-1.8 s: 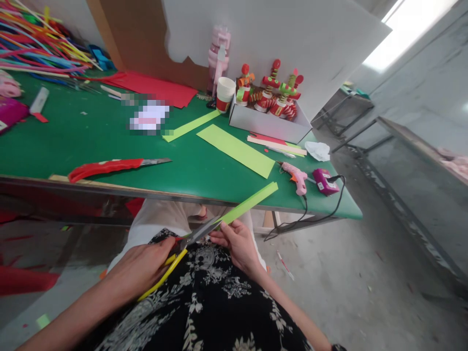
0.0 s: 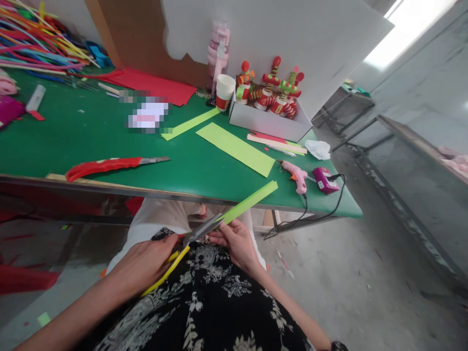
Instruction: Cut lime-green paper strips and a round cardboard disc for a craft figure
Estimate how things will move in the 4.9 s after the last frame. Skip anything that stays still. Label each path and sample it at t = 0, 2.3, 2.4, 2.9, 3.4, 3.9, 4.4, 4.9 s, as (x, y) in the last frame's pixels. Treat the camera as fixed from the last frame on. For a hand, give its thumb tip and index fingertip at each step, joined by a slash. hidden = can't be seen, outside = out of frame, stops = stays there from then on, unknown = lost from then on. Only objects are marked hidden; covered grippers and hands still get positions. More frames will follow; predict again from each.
red and yellow handled scissors: (185, 243) (61, 139) stops
narrow lime-green paper strip: (246, 204) (232, 188) (230, 184) (223, 185) stops
right hand: (218, 221)/(216, 221) (227, 183)/(225, 194) (226, 183)/(220, 192) (212, 210)/(214, 186) (213, 209)/(217, 187) (262, 203)/(257, 189) (265, 202)/(257, 189) (266, 201)/(257, 189)

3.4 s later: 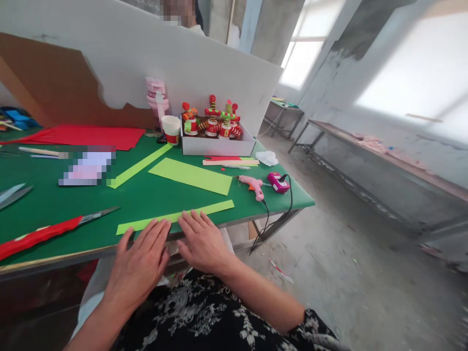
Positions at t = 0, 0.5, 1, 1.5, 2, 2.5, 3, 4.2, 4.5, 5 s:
narrow lime-green paper strip: (178, 216) (175, 217) (178, 215) (178, 215) (178, 215) (178, 215) (178, 215) (178, 215) (178, 215) (166, 242)
left hand: (165, 247)/(174, 218) (123, 251)/(131, 223) (221, 224)/(221, 207) (158, 235)/(162, 218) (125, 244)/(130, 224) (123, 247)/(130, 225) (123, 247)/(130, 225) (160, 242)/(168, 218) (138, 246)/(153, 225) (101, 253)/(113, 245)
right hand: (175, 243)/(177, 218) (225, 219)/(219, 207) (228, 217)/(219, 207) (229, 216)/(219, 207) (227, 214)/(224, 198) (109, 270)/(125, 225) (183, 234)/(184, 212) (181, 239)/(185, 213) (225, 219)/(223, 206) (181, 188)/(189, 175)

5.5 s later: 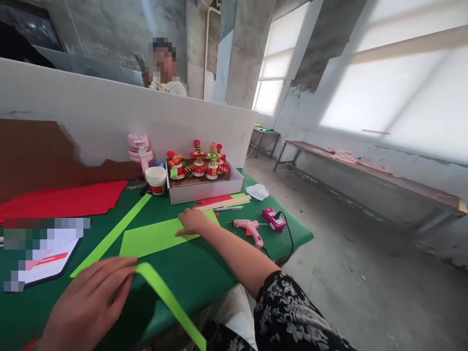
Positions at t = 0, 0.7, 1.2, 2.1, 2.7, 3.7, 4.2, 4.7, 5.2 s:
narrow lime-green paper strip: (168, 297) (197, 239) (193, 218) (187, 187) (182, 210) stops
wide lime-green paper sheet: (170, 234) (208, 195) (216, 190) (220, 187) stops
brown cardboard piece: (40, 161) (40, 161) (40, 161) (40, 161) (31, 154) (85, 212) (120, 248) (183, 277) (174, 277)
left hand: (126, 279)/(139, 267) (155, 229)/(157, 232) unknown
right hand: (175, 236)/(181, 220) (216, 182)/(209, 181) (217, 190)/(217, 184) (149, 273)/(159, 272) (158, 241)/(160, 243) (166, 232)/(171, 239) (195, 287)/(185, 269) (223, 307)/(216, 284) outside/(192, 314)

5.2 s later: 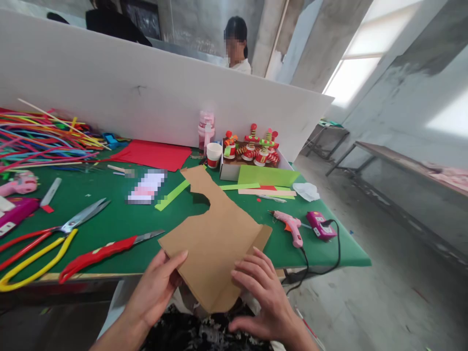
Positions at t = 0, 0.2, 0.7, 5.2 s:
brown cardboard piece: (216, 239) (214, 230) (215, 231) (219, 224)
left hand: (193, 247)/(187, 234) (189, 239)/(188, 228) (163, 271)/(178, 253) unknown
right hand: (231, 315)/(230, 273) (232, 273)/(223, 271) (234, 275)/(225, 276) (215, 151)/(217, 149)

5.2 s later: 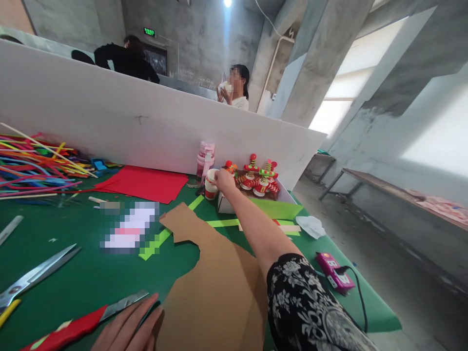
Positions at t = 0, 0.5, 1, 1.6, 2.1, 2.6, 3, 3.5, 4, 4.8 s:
red and white paper cup: (212, 182) (233, 151) (161, 340) (104, 322) (169, 317) (183, 317) (189, 313) (192, 309) (192, 308) (191, 328)
right hand: (213, 182)/(215, 180) (239, 159)/(234, 159) outside/(194, 344) outside/(182, 341) outside/(193, 308) outside/(191, 301) (176, 338)/(186, 297) (183, 331)/(191, 295) (183, 330)/(191, 296) (184, 339)/(190, 303)

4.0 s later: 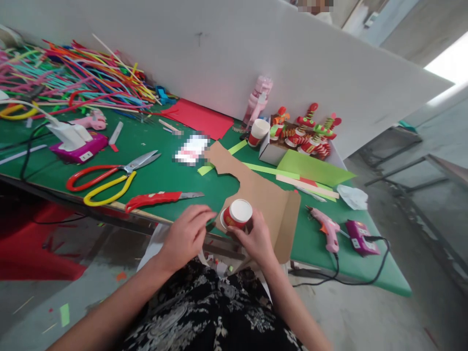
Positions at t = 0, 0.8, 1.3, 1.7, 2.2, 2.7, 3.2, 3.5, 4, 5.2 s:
white pen: (312, 195) (312, 195) (312, 195) (312, 195) (312, 195) (321, 155) (171, 186) (195, 190) (210, 190) (215, 191)
left hand: (204, 220)/(220, 215) (244, 225)/(249, 216) (244, 213)/(245, 203) (305, 186)/(297, 187) (312, 206)/(312, 199) (331, 167)/(325, 163) (195, 190)/(190, 192) (213, 192)/(207, 200) (220, 193)/(217, 202) (224, 195)/(222, 201)
right hand: (230, 225)/(237, 208) (232, 228)/(238, 210) (239, 226)/(234, 215) (229, 226)/(232, 221) (215, 211)/(221, 211) (224, 222)/(235, 219) (240, 226)/(239, 218) (244, 223)/(240, 214) stops

